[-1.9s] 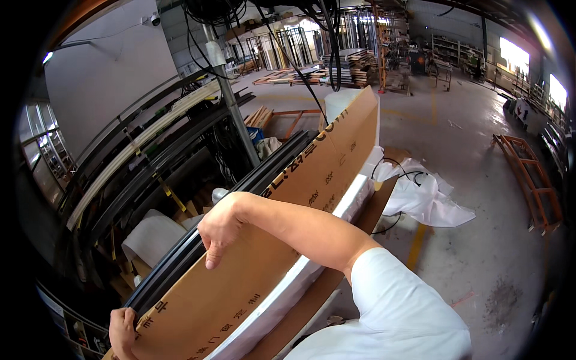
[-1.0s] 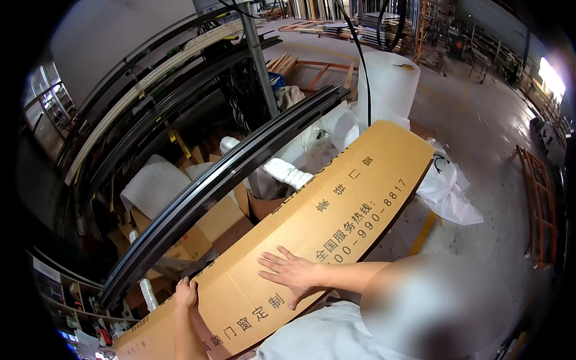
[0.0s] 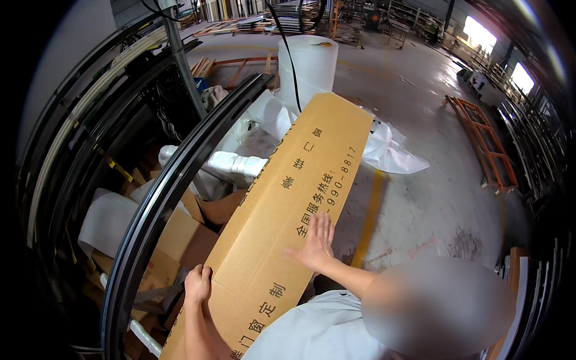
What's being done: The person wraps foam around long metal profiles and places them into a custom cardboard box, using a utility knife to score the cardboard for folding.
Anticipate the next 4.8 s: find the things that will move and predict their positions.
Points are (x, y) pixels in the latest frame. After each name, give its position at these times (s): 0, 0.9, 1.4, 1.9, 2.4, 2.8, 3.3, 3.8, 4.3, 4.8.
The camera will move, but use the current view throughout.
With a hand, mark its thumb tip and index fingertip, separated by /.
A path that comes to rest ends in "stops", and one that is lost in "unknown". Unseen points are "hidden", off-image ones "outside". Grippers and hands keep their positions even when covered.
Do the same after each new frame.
long printed cardboard box cover: (259, 263) (262, 252) (265, 254) (259, 248) (255, 258) (250, 257) (244, 261) (217, 285) (213, 291) (210, 313)
left hand: (206, 267)/(205, 274) (213, 256)/(211, 256) (221, 257)/(215, 256) (214, 266)/(207, 262) (241, 276)/(222, 255) (255, 285)/(226, 272) (254, 296)/(242, 296) (182, 279)/(180, 287) (163, 322)/(164, 330) (179, 340)/(178, 340)
right hand: (289, 249)/(314, 214) (296, 199)/(332, 192) (324, 194)/(320, 195) (333, 183)/(311, 180) (314, 182)/(289, 176) (303, 181)/(279, 177) (268, 182)/(295, 158) (210, 196)/(238, 178) (254, 184)/(270, 174) (268, 174)/(279, 165)

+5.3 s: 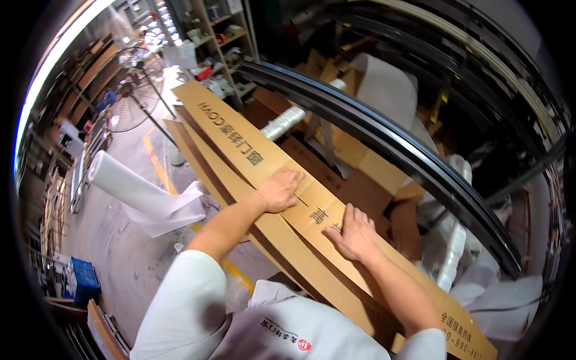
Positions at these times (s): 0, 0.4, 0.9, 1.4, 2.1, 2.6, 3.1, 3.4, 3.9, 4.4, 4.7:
long printed cardboard box cover: (311, 216) (295, 206) (269, 187) (259, 187) (303, 220) (345, 259) (381, 289) (389, 290) (390, 277) (407, 300) (413, 299)
left hand: (297, 197)/(301, 175) (273, 165)/(278, 149) (247, 141)/(254, 126) (235, 120)/(232, 124) (280, 162)/(278, 159) (316, 184)/(306, 185) (306, 174)/(294, 176) (312, 174)/(303, 175) (338, 204)/(339, 194) (342, 215)/(346, 202) (336, 207)/(336, 199)
right hand: (330, 230)/(353, 205) (339, 251)/(356, 220) (339, 256)/(361, 228) (346, 252)/(370, 237) (341, 246)/(361, 228) (393, 269)/(412, 259) (451, 305)/(462, 307) (448, 311)/(451, 309) (434, 274)/(435, 282) (473, 314)/(480, 327) (479, 319)/(484, 328)

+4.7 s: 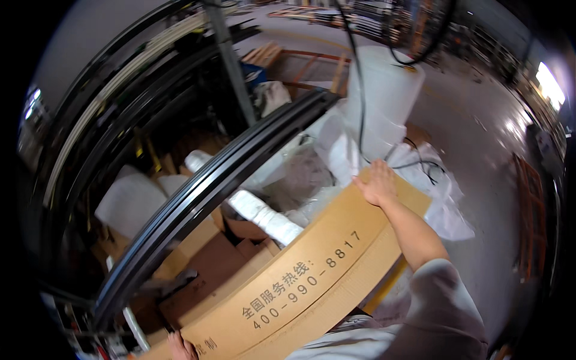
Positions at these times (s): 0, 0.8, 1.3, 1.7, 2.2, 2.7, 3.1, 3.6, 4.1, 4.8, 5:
long printed cardboard box cover: (275, 301) outside outside outside outside outside outside outside outside outside (125, 352)
left hand: (183, 340)/(178, 335) (179, 326)/(185, 333) outside outside outside/(200, 349) outside/(198, 350) outside/(198, 352) outside/(215, 359) outside (137, 359)/(153, 354) (163, 351)/(166, 344)
right hand: (356, 177)/(376, 160) (253, 347)/(200, 333) outside/(206, 340) outside/(206, 347) (248, 356)/(205, 343) outside/(218, 331) outside (250, 357)/(198, 338) outside/(180, 340) outside/(134, 332) outside/(125, 346)

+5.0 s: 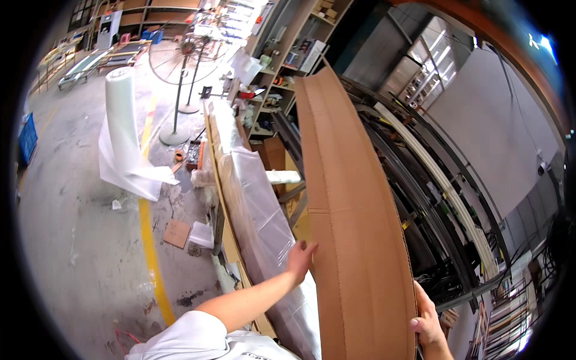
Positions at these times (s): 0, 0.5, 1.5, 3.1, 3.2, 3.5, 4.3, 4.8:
long printed cardboard box cover: (358, 229) (374, 145) (536, 164) (364, 323) (359, 324) (321, 328) (308, 334) (309, 331)
left hand: (314, 243)/(312, 245) (383, 173)/(400, 159) (534, 136)/(532, 72) (313, 230)/(326, 217) (308, 228)/(320, 217) (258, 247)/(273, 246) (309, 270)/(306, 265) (308, 285)/(311, 278)
right hand: (416, 320)/(411, 277) (431, 315)/(464, 210) (517, 264)/(523, 252) outside/(373, 358) outside/(368, 358) outside/(325, 359) outside outside

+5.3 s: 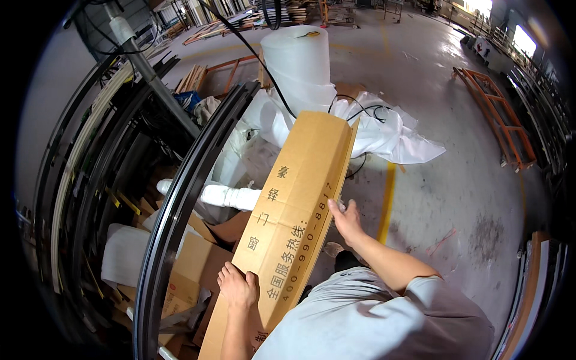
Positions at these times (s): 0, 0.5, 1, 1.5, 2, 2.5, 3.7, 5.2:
long printed cardboard box cover: (267, 274) (274, 250) (275, 238) (273, 250) (281, 248) (276, 246) (285, 242) (288, 237)
left hand: (247, 274)/(229, 266) (258, 240)/(244, 238) (267, 220)/(253, 218) (263, 199)/(268, 211) (280, 196)/(276, 204) (273, 188)/(275, 198) (284, 183)/(286, 193) (286, 180)/(290, 190)
right hand: (326, 205)/(339, 203) (301, 207)/(324, 202) (316, 164)/(335, 164) (324, 168)/(336, 162) (340, 166)/(344, 164) (331, 160)/(332, 160) (338, 162)/(337, 163) (296, 163)/(306, 165)

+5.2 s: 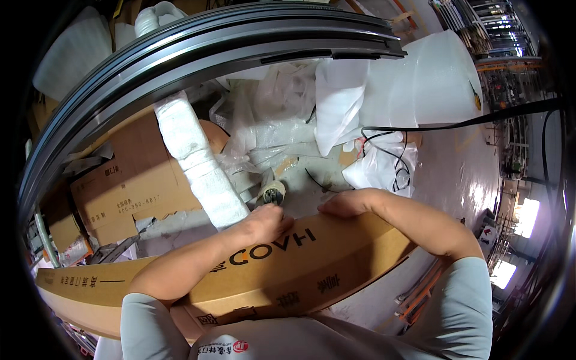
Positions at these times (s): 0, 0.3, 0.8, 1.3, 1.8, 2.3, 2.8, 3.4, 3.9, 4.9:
long printed cardboard box cover: (229, 286) (231, 284) (242, 280) (269, 278) (299, 268) (315, 251) (153, 289) (114, 279) (84, 279) (64, 307)
left hand: (291, 221)/(281, 226) (289, 225)/(284, 231) (287, 220)/(284, 227) (310, 208)/(306, 220) (310, 199)/(305, 206) (315, 198)/(314, 205) (331, 200)/(327, 196) (176, 326)/(171, 314) outside outside
right hand: (321, 210)/(325, 214) (319, 220)/(324, 218) (305, 276)/(313, 237) (346, 280)/(379, 255) (363, 268)/(382, 264) (365, 267)/(356, 256) (371, 260)/(398, 244) (334, 237)/(354, 207) (151, 339)/(125, 324) (118, 354)/(114, 343)

